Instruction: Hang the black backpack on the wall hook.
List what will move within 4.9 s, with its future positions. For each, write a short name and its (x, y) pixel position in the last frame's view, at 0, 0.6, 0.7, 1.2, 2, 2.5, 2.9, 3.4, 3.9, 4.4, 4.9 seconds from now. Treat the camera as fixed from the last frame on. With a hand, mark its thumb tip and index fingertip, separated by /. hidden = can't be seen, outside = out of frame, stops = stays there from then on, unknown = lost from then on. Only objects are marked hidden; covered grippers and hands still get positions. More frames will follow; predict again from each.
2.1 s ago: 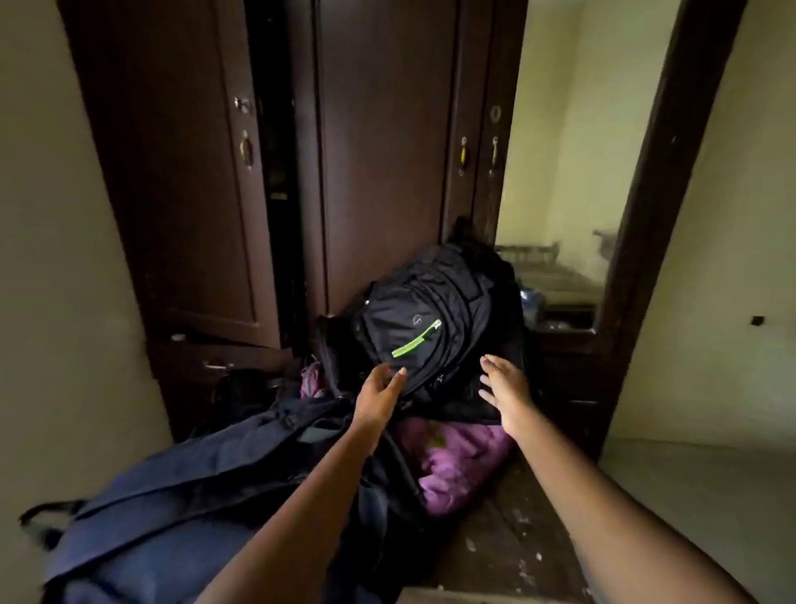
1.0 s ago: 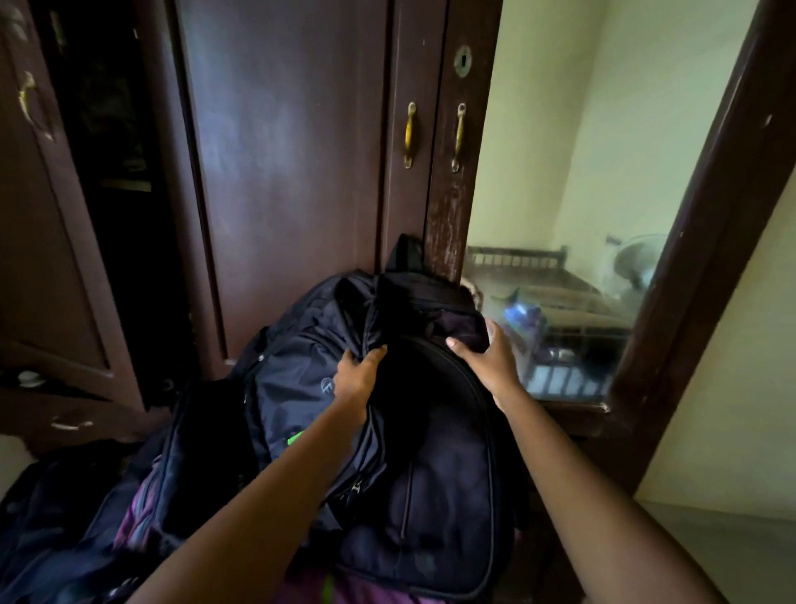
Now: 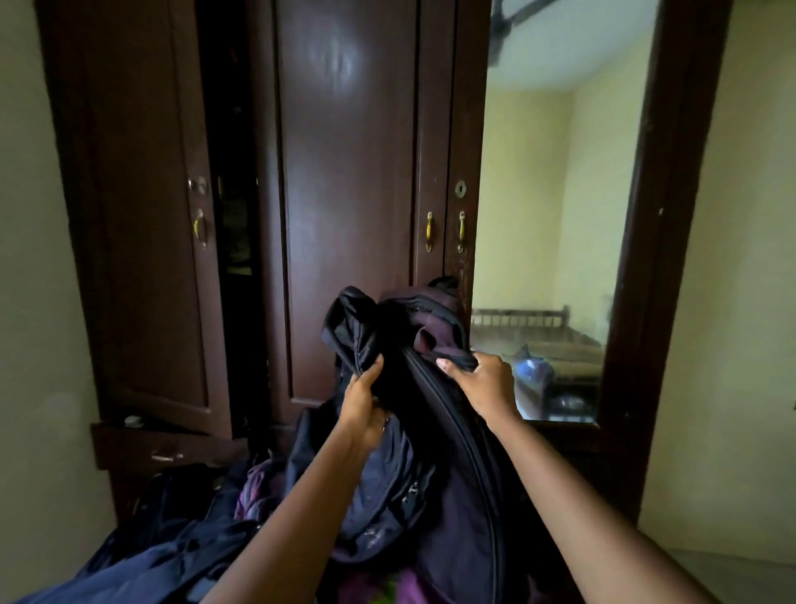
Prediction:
black backpack with green zipper stripe: (371, 455) outside hidden hidden hidden hidden hidden hidden hidden hidden hidden
black and dark maroon backpack: (460, 467) outside hidden hidden hidden hidden hidden hidden hidden hidden hidden
left hand: (385, 359)/(391, 356) (373, 495)/(412, 506) outside unknown
right hand: (438, 357)/(455, 368) (577, 468)/(600, 471) outside unknown

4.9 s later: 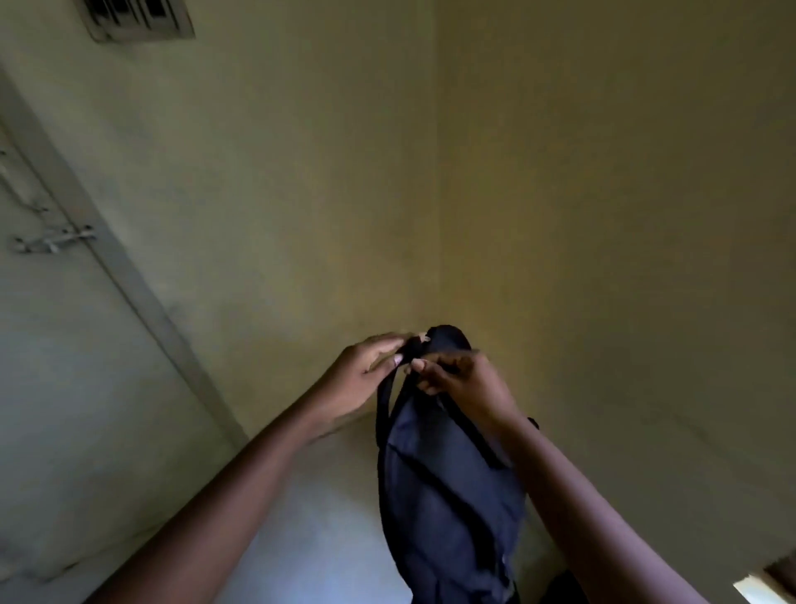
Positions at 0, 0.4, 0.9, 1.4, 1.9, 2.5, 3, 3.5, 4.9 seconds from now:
black backpack with green zipper stripe: (448, 479) (382, 277) (353, 168) (342, 28) outside outside outside outside outside
left hand: (400, 359)/(419, 337) (374, 193)/(379, 187) (340, 62)/(339, 66) outside outside outside outside outside (321, 295)/(361, 296)
right hand: (415, 364)/(408, 373) (378, 180)/(371, 181) (353, 62)/(355, 68) outside outside outside outside outside (374, 348)/(409, 354)

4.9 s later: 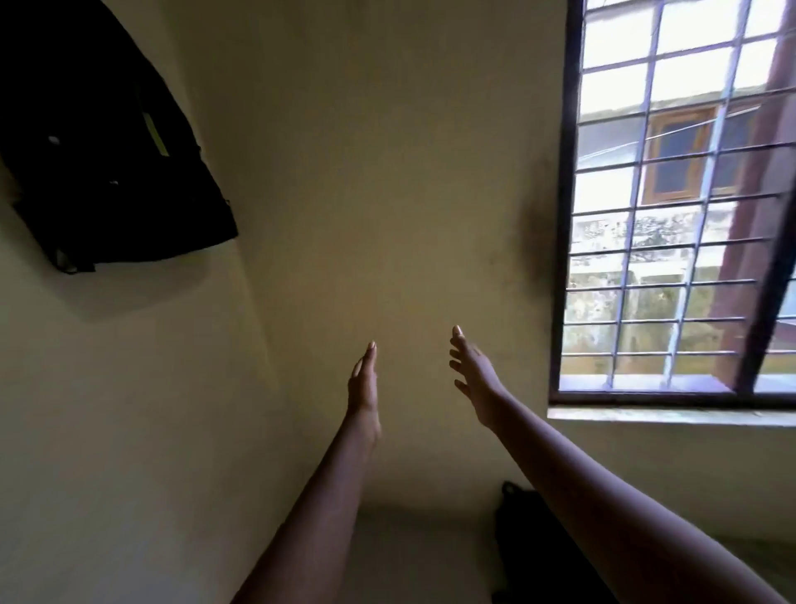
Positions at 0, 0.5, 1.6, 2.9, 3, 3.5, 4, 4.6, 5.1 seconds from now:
black and dark maroon backpack: (541, 554) (541, 554) (575, 564) (542, 571) (542, 579) (561, 566) (572, 570) (569, 552) (562, 523)
left hand: (379, 350)/(378, 353) (497, 483)/(491, 487) (487, 534)/(486, 540) (508, 547)/(505, 572) (503, 556)/(494, 577) (539, 571)/(544, 570) (542, 568)/(541, 583) (537, 520)/(532, 525) (537, 491)/(531, 495)
right hand: (458, 335)/(449, 348) (594, 490)/(587, 503) (510, 546)/(536, 547) (579, 558)/(585, 559) (573, 565)/(580, 563) (594, 538)/(584, 538) (568, 541)/(565, 547) (578, 541)/(570, 543) (573, 504)/(567, 489)

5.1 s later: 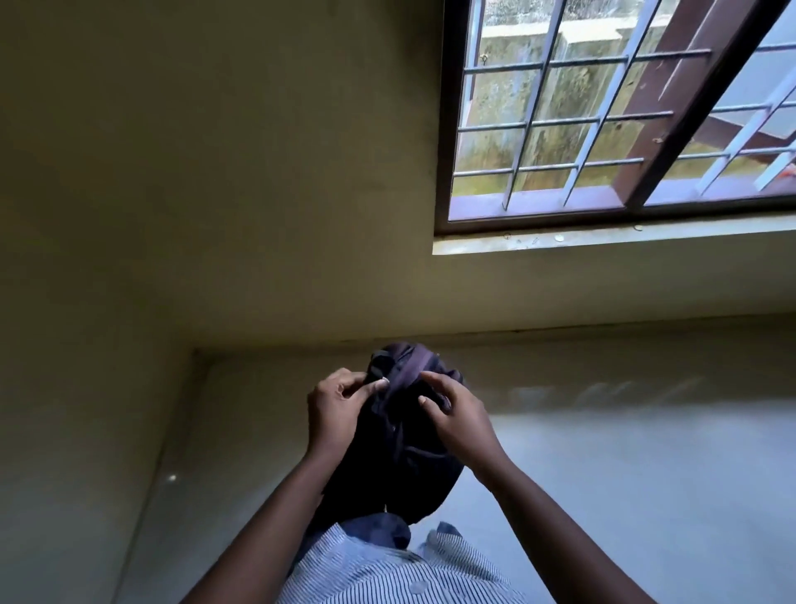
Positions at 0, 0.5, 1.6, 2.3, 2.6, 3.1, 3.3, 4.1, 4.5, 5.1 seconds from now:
black and dark maroon backpack: (400, 436) (336, 304) outside hidden hidden outside outside outside stops
left hand: (383, 384)/(375, 388) (281, 137)/(282, 134) unknown
right hand: (420, 398)/(419, 373) (312, 136)/(312, 141) unknown

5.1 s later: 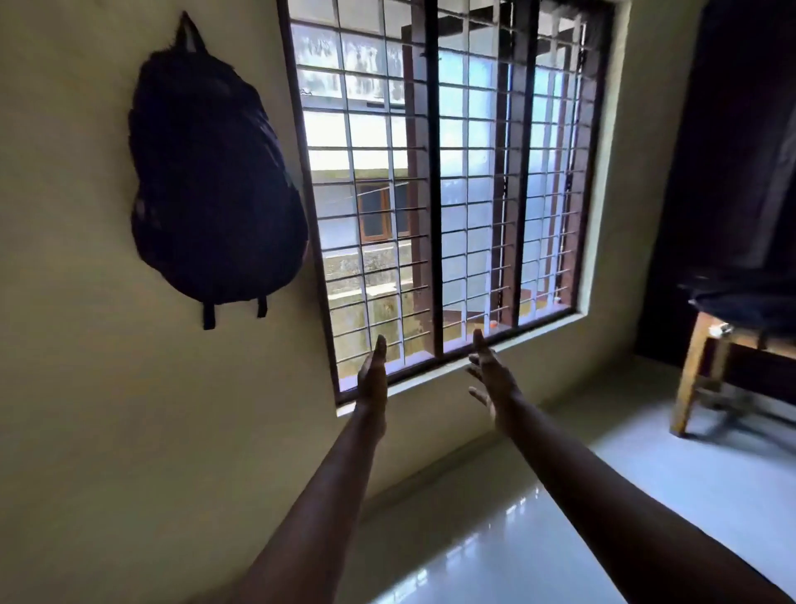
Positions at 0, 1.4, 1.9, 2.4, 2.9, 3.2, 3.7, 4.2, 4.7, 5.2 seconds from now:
plain black backpack: (746, 305) (746, 305) (746, 305) (746, 305) outside (795, 310) (778, 322) (743, 353) outside outside
left hand: (391, 341)/(393, 349) (791, 295)/outside (773, 283)/(777, 292) (724, 292)/(719, 303) (708, 294)/(707, 304) (705, 300)/(708, 307) (705, 307)/(709, 313) (732, 324)/(737, 334) (793, 310)/(787, 321) outside
right hand: (484, 336)/(478, 342) outside outside (758, 288)/(759, 287) (731, 300)/(723, 294) (724, 300)/(718, 299) (717, 306)/(712, 309) (751, 312)/(749, 316) outside outside

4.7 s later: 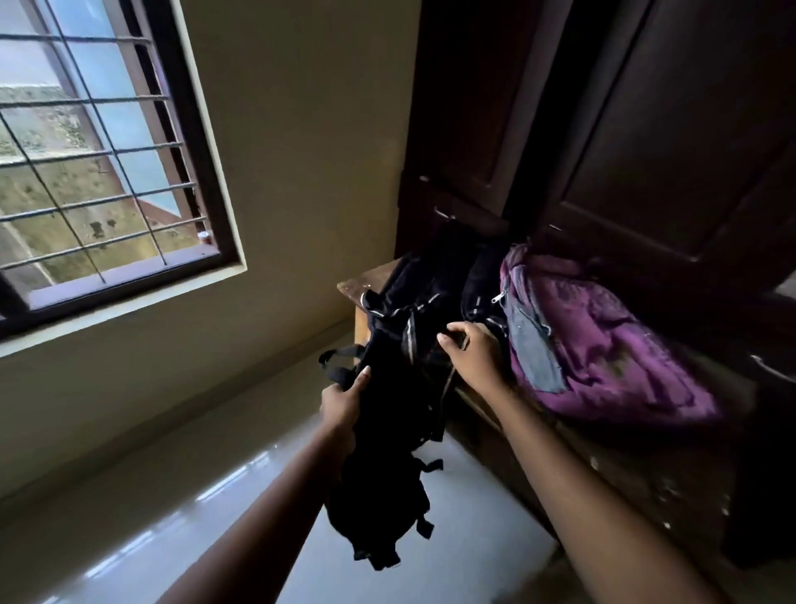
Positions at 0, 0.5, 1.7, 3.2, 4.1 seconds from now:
plain black backpack: (379, 461) (460, 459) outside hidden hidden
pink backpack: (597, 349) (630, 338) outside outside hidden
left hand: (369, 368)/(367, 384) (455, 344)/(446, 359) outside unknown
right hand: (442, 337)/(449, 330) (541, 358)/(537, 331) outside unknown

